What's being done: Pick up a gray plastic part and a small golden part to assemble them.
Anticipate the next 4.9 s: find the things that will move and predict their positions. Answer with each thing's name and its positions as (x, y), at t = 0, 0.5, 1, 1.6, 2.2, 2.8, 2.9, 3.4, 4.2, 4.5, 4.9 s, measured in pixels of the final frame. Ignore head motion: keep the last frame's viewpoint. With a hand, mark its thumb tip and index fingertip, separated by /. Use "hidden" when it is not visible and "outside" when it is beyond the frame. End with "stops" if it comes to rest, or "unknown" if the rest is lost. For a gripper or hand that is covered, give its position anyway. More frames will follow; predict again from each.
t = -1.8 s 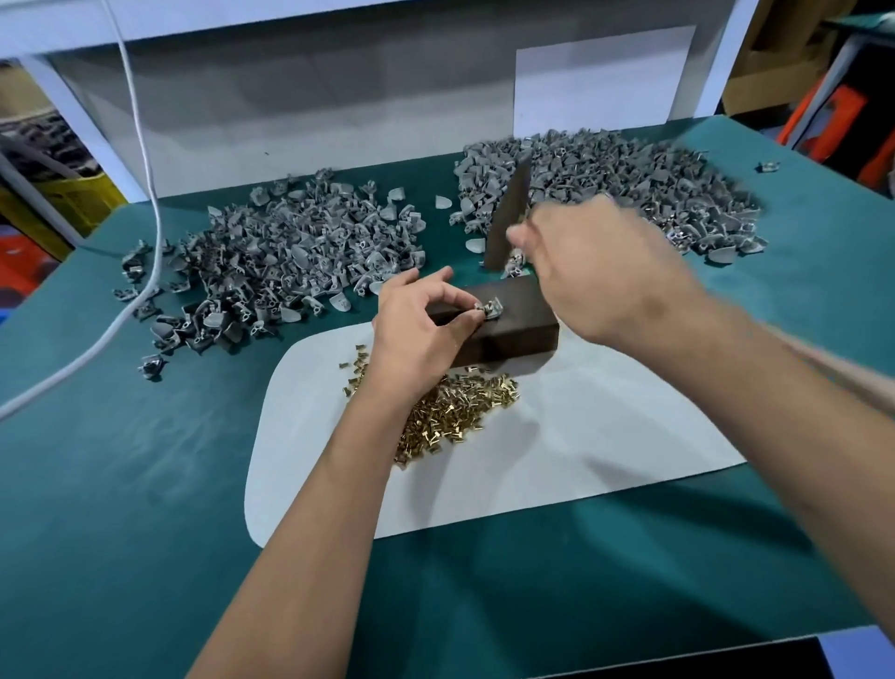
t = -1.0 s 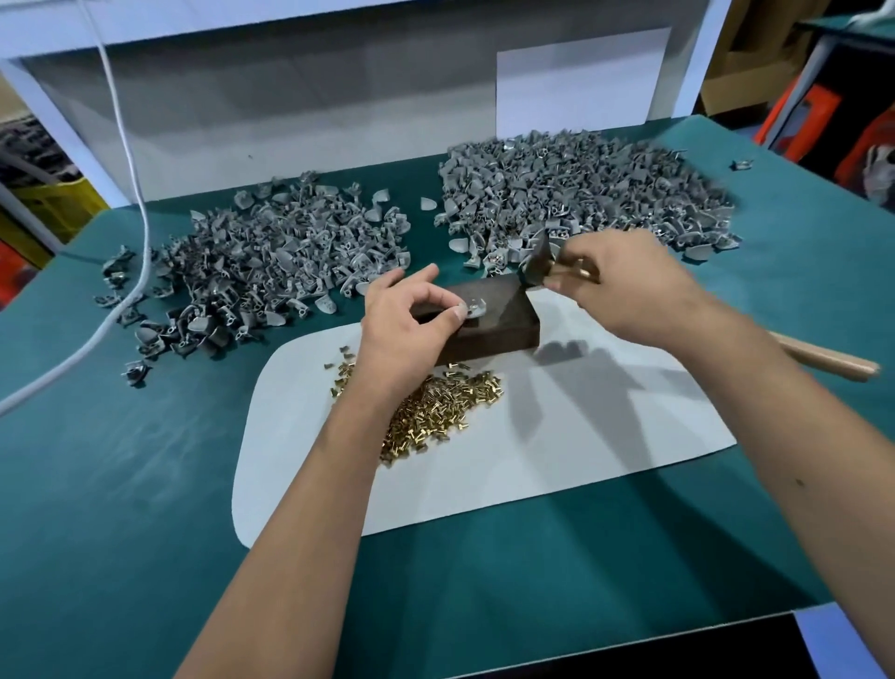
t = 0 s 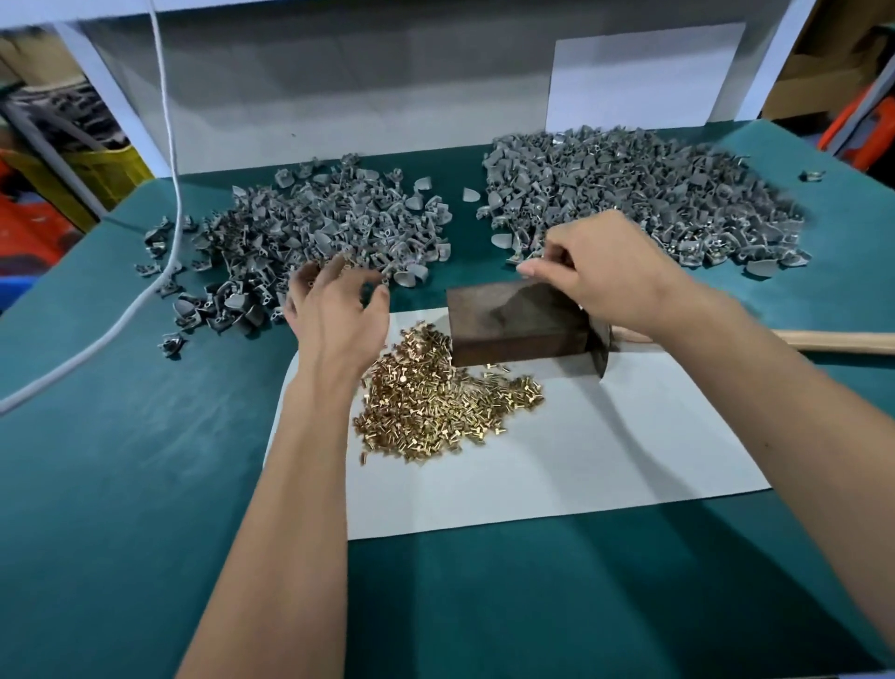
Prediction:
gray plastic part: hidden hidden hidden (410, 269) (501, 304) (502, 294) (503, 290) (511, 288) (523, 291) (514, 280) (483, 263)
left hand: (377, 284)/(382, 275) (345, 306)/(361, 293) (361, 306)/(364, 303) (404, 258)/(407, 265) (527, 321)/(501, 272) (520, 309)/(491, 269) (515, 311)/(496, 269) (514, 305)/(508, 278) (525, 317)/(522, 274) (519, 306)/(508, 270) (497, 286)/(480, 247)
right hand: (515, 263)/(555, 279) (463, 280)/(493, 276) (363, 462)/(363, 454) (451, 333)/(436, 331) (519, 297)/(509, 272) (520, 291)/(519, 275) (520, 290)/(520, 274) (526, 285)/(528, 268) (537, 297)/(535, 267) (532, 286)/(535, 265) (540, 282)/(539, 269)

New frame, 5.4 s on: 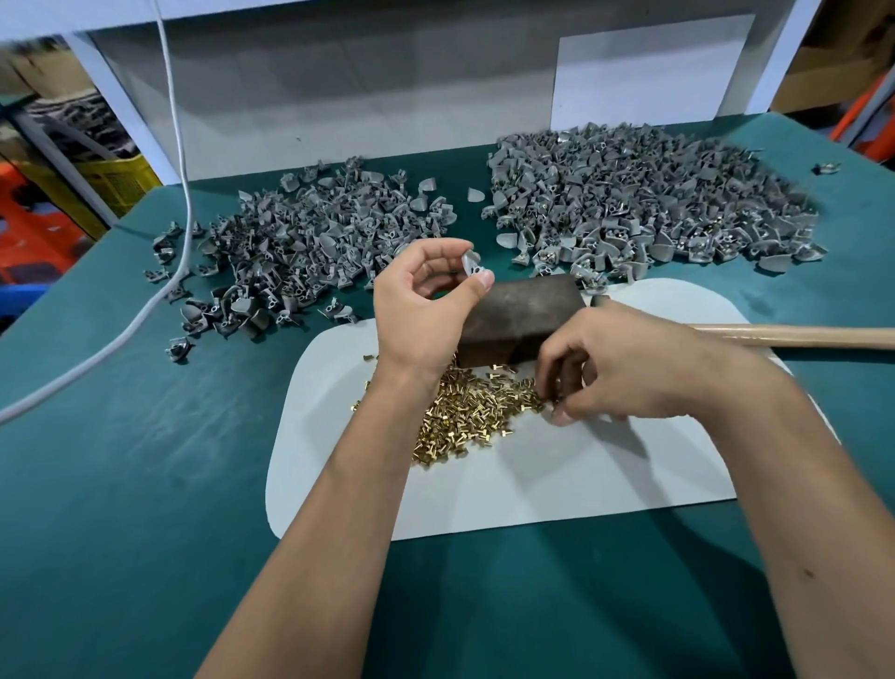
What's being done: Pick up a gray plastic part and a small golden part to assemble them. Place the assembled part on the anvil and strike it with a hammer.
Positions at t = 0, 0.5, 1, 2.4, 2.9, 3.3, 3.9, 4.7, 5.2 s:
wooden-handled hammer: (744, 336) (744, 336) (744, 336) (744, 336) (744, 336) (744, 336) (744, 336) (568, 256) (561, 219)
gray plastic part: (471, 263) (479, 265) (511, 290) (519, 288) (520, 278) (519, 282) (525, 297) (528, 311) (527, 310)
left hand: (486, 281)/(470, 252) (494, 284)/(475, 257) (524, 318)/(510, 275) (527, 314)/(505, 277) (520, 309)/(515, 263) (522, 314)/(516, 272) (526, 313)/(526, 295) (516, 318)/(516, 313) (518, 318)/(518, 312)
right hand: (548, 418)/(543, 404) (515, 378)/(525, 388) (539, 299)/(534, 280) (535, 292)/(530, 276) (537, 276)/(530, 274) (536, 284)/(531, 285) (559, 286)/(550, 280) (578, 269)/(600, 300) (575, 222)/(582, 243)

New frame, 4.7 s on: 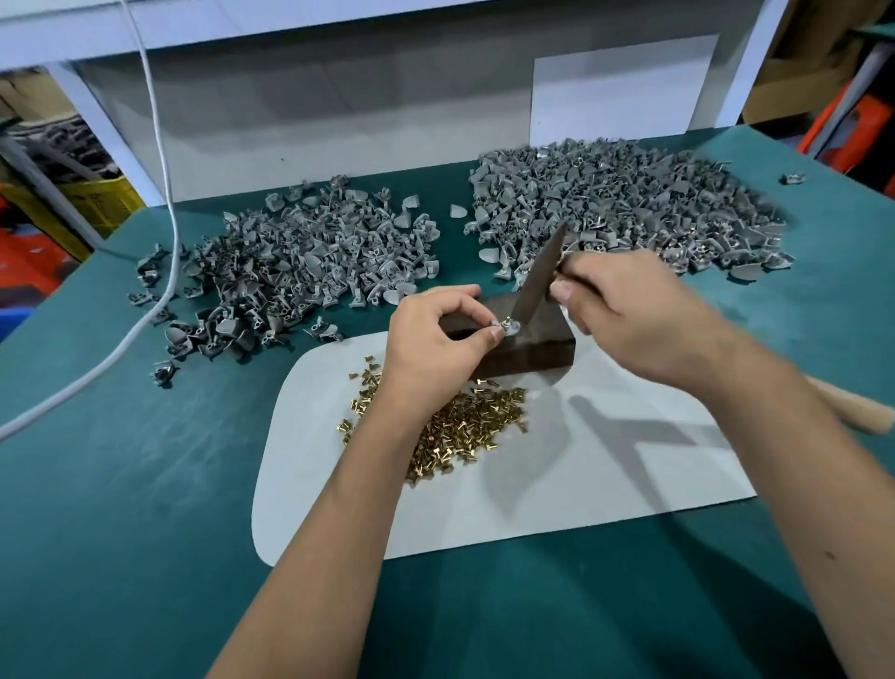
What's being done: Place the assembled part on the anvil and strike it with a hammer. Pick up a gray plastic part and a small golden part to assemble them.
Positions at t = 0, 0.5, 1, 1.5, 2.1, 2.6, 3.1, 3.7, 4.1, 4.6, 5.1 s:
wooden-handled hammer: (540, 276) (528, 241) (523, 278) (528, 262) (526, 259) (783, 339) (701, 355) stops
left hand: (498, 333)/(497, 328) (500, 333)/(499, 327) (499, 336)/(499, 325) (498, 334)/(499, 327) (495, 334)/(496, 328) (492, 325)/(499, 324) (488, 320)/(494, 320) (331, 328)/(337, 314) (352, 320)/(351, 318) (314, 285)/(317, 306) (399, 290)/(394, 272)
right hand: (554, 285)/(576, 315) (548, 241)/(556, 260) (533, 285)/(549, 300) (534, 266)/(543, 280) (535, 258)/(546, 276) (610, 335)/(605, 330) (491, 327)/(485, 311) (506, 263)/(562, 279) (385, 452)/(389, 439) (353, 427)/(352, 420) (411, 371)/(415, 368)

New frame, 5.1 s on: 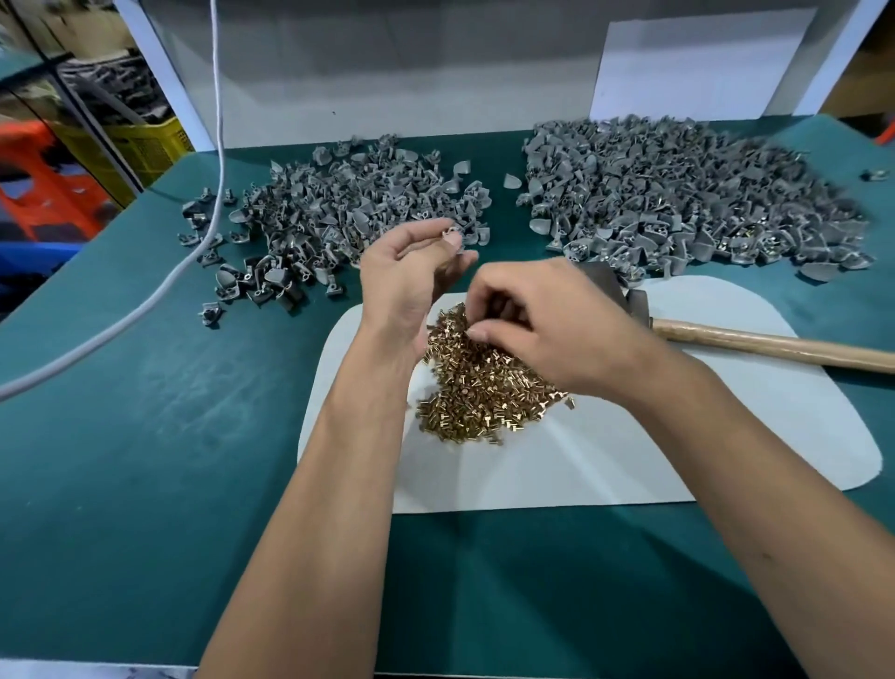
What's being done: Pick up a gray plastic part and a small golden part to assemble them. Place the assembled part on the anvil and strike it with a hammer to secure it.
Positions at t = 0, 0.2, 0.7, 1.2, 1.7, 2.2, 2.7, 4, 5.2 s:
wooden-handled hammer: (762, 344) (762, 344) (762, 344) (762, 344) (762, 344) (762, 344) (762, 344) (665, 328) (601, 236)
gray plastic part: (454, 232) (499, 237) (546, 274) (551, 278) (547, 279) (555, 267) (562, 274) (557, 295) (556, 295)
left hand: (456, 251)/(452, 232) (503, 265)/(499, 233) (547, 302)/(545, 263) (551, 308)/(550, 268) (550, 309)/(543, 274) (549, 295)/(549, 257) (561, 300)/(560, 270) (543, 289)/(548, 289) (545, 292)/(545, 290)
right hand: (466, 332)/(472, 329) (556, 286)/(547, 277) (575, 281)/(562, 269) (566, 286)/(581, 259) (565, 283)/(571, 273) (578, 274)/(576, 272) (585, 274)/(580, 274) (663, 340)/(673, 333) (591, 247)/(611, 270)

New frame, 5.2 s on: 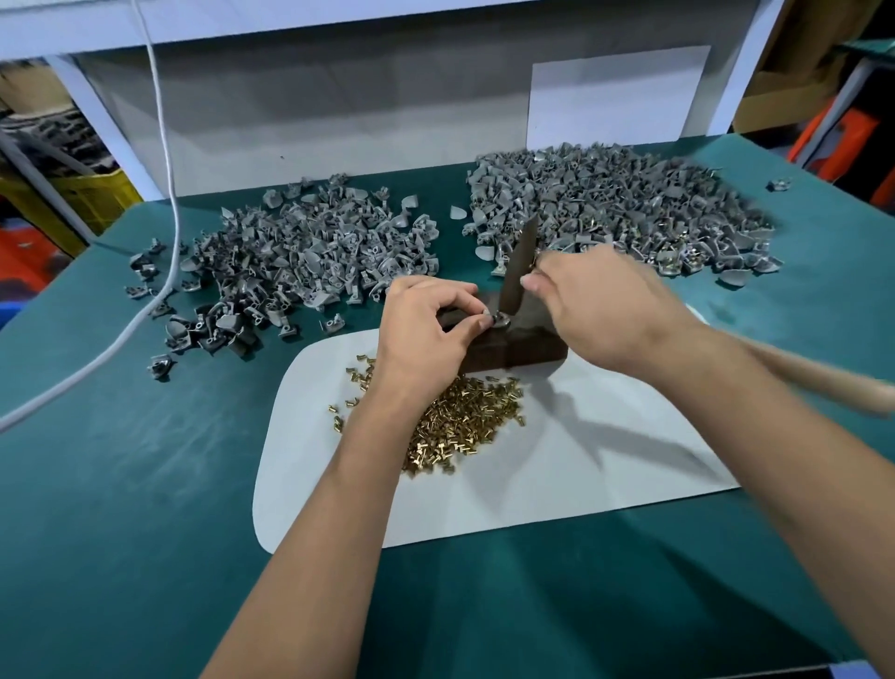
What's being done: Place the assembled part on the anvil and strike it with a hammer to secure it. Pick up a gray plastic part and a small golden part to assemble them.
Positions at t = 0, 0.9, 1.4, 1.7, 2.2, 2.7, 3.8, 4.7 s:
wooden-handled hammer: (519, 267) (506, 276) (528, 213) (533, 265) (759, 337) (703, 349) stops
gray plastic part: (499, 319) (497, 320) (496, 316) (494, 316) (503, 319) (522, 286) hidden hidden
left hand: (488, 317)/(488, 315) (485, 317)/(485, 312) (487, 315)/(485, 310) (484, 315)/(485, 311) (485, 316)/(492, 318) (429, 282)/(432, 286) (291, 317)/(305, 292) (365, 278)/(354, 280)
right hand: (522, 274)/(544, 293) (512, 279)/(533, 299) (528, 231)/(548, 256) (539, 269)/(565, 291) (590, 342)/(595, 335) (513, 295)/(532, 289) (337, 432)/(347, 411) (397, 381)/(386, 381)

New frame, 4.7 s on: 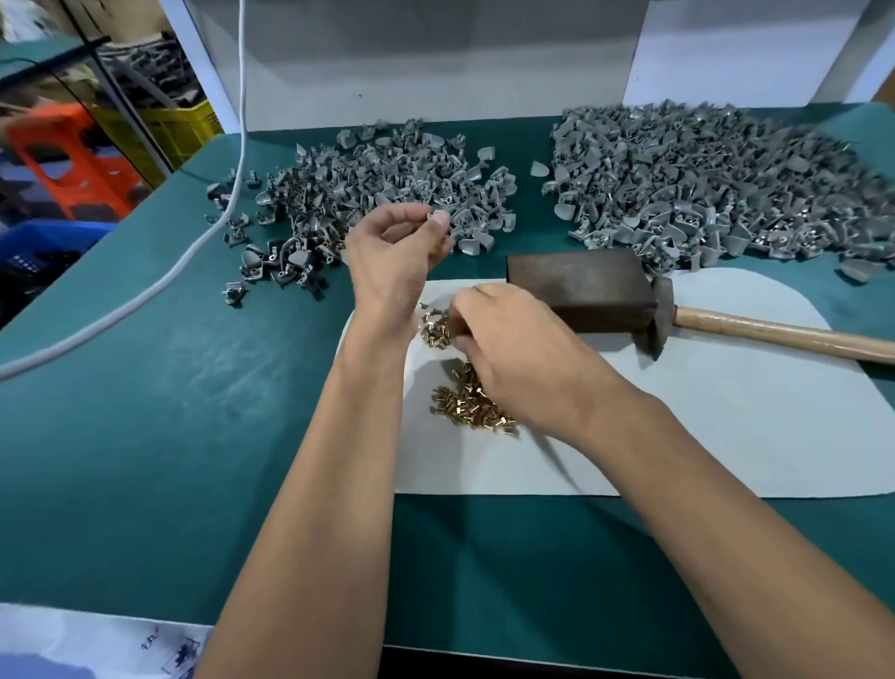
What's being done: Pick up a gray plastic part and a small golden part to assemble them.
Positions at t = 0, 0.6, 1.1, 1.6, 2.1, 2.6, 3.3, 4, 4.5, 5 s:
gray plastic part: (438, 217) (529, 226) (528, 234) (545, 230) (571, 249) (581, 252) (584, 260) (588, 259) (599, 251) (595, 267)
left hand: (442, 223)/(431, 224) (525, 246)/(521, 227) (526, 250)/(523, 232) (545, 245)/(540, 226) (568, 271)/(576, 231) (576, 276)/(581, 236) (582, 290)/(582, 253) (569, 253)/(583, 250) (592, 283)/(589, 247) (595, 292)/(600, 261)
right hand: (467, 333)/(456, 331) (560, 284)/(566, 291) (660, 228)/(665, 250) (595, 256)/(622, 262) (604, 270)/(594, 251) (596, 264)/(596, 248) (603, 267)/(599, 263) (618, 250)/(612, 250) (623, 248)/(617, 247) (617, 265)/(612, 264)

